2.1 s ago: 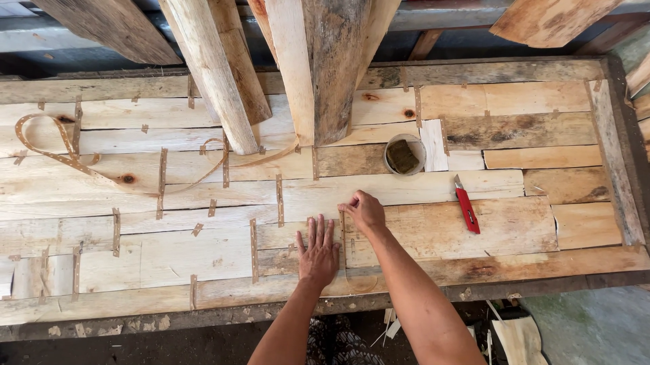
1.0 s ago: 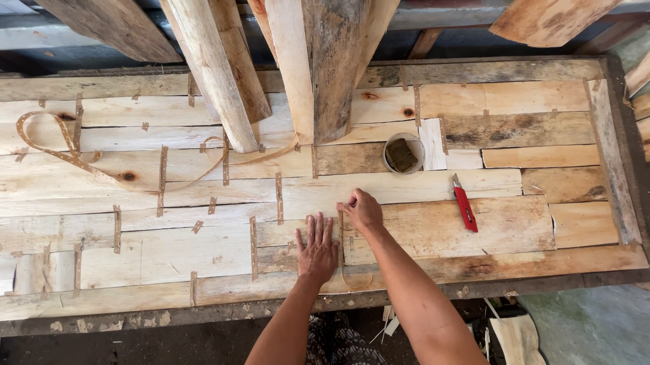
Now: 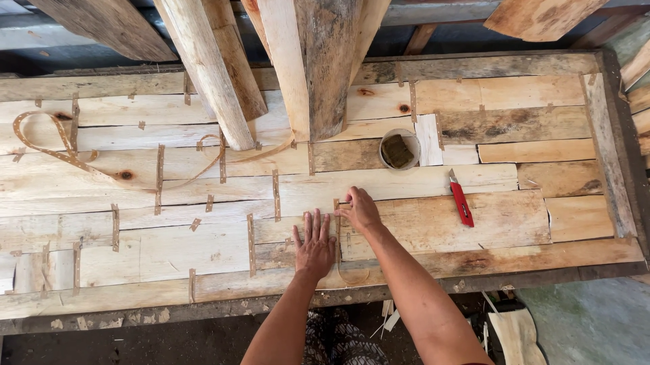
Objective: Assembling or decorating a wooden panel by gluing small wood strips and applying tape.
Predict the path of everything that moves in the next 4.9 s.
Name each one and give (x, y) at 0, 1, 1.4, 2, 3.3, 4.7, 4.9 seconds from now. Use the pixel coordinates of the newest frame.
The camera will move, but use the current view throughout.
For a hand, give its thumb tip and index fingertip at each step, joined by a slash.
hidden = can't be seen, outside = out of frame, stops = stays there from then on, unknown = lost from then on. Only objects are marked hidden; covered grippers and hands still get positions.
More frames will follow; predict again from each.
right hand: (332, 214)/(349, 200) (334, 217)/(348, 201) (334, 206)/(351, 202) (332, 198)/(349, 201) (340, 214)/(352, 219) (335, 234)/(352, 217) (335, 234)/(352, 216)

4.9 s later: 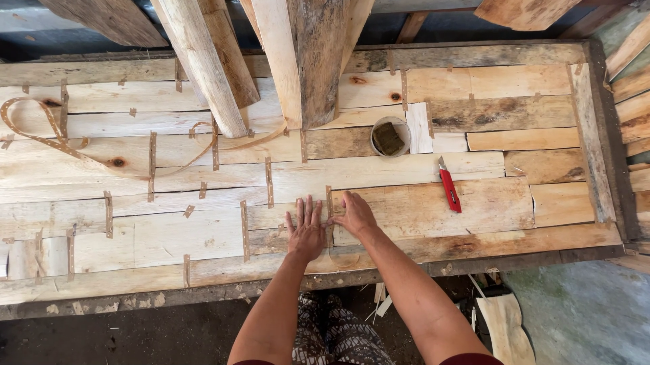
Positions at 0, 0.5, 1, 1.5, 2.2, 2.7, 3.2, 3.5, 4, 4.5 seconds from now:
left hand: (323, 223)/(318, 200) (324, 223)/(318, 201) (324, 225)/(318, 201) (329, 246)/(324, 248) (336, 260)/(331, 264) (340, 266)/(338, 276) (340, 264)/(339, 273) (340, 263)/(339, 269) stops
right hand: (328, 222)/(344, 204) (328, 217)/(346, 205) (330, 221)/(347, 205) (330, 220)/(347, 206) (330, 222)/(349, 206) (329, 227)/(348, 207) (332, 235)/(345, 208) (332, 242)/(343, 210) (334, 235)/(343, 210) (334, 249)/(341, 209)

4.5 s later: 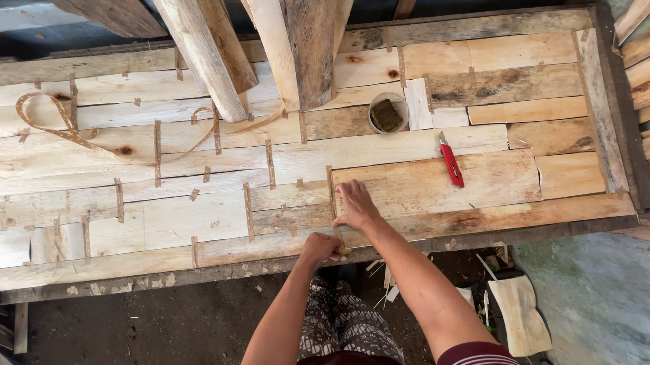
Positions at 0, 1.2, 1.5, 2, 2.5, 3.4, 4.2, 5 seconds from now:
small plastic cup with sponge: (387, 114) (387, 114) (387, 114) (387, 114) (387, 114) (385, 120) (377, 133) (376, 132)
left hand: (341, 241)/(340, 246) (339, 244)/(337, 252) (351, 246)/(348, 250) (323, 220)/(325, 212) (324, 224)/(329, 209) (324, 208)/(321, 211) (324, 208)/(322, 209) (323, 214)/(319, 216)
right hand: (332, 229)/(338, 189) (332, 236)/(333, 181) (333, 236)/(334, 178) (332, 238)/(332, 182) (336, 222)/(338, 179) (382, 147)/(388, 137) (360, 164)/(378, 139) (339, 234)/(339, 214)

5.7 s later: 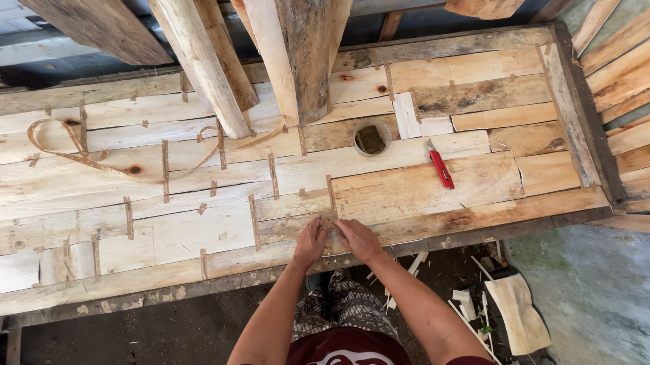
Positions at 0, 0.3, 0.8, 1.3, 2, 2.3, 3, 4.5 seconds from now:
left hand: (324, 228)/(320, 218) (325, 227)/(322, 218) (325, 228)/(324, 218) (327, 233)/(330, 223) (326, 235)/(330, 225) (326, 235)/(330, 224) (324, 232)/(322, 221) (326, 237)/(323, 236)
right hand: (339, 237)/(336, 220) (338, 228)/(337, 215) (339, 233)/(336, 219) (339, 234)/(335, 215) (341, 227)/(341, 215) (346, 242)/(346, 233) (349, 226)/(343, 203) (338, 235)/(350, 219)

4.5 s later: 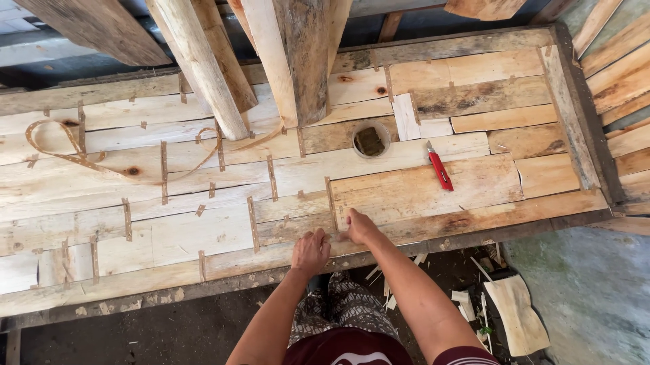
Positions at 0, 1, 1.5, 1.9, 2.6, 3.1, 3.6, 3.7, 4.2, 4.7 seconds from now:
left hand: (326, 242)/(322, 241) (323, 229)/(319, 234) (325, 228)/(319, 234) (323, 227)/(319, 232) (321, 228)/(319, 232) (323, 227)/(321, 232) (324, 227)/(321, 233) (325, 227)/(321, 233) (323, 227)/(325, 230) (321, 226)/(320, 222)

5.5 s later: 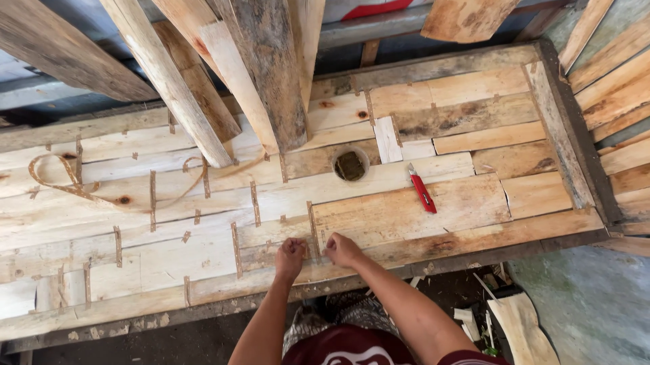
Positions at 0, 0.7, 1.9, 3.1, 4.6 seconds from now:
short piece of brown paper tape: (299, 246) (322, 238) (348, 176) (346, 171) (355, 235)
left hand: (304, 244)/(303, 244) (323, 240)/(322, 239) (340, 184)/(336, 192) (346, 176)/(340, 180) (348, 246)/(344, 250)
right hand: (324, 255)/(332, 249) (328, 239)/(332, 237) (354, 169)/(359, 170) (345, 168)/(362, 161) (360, 223)/(363, 222)

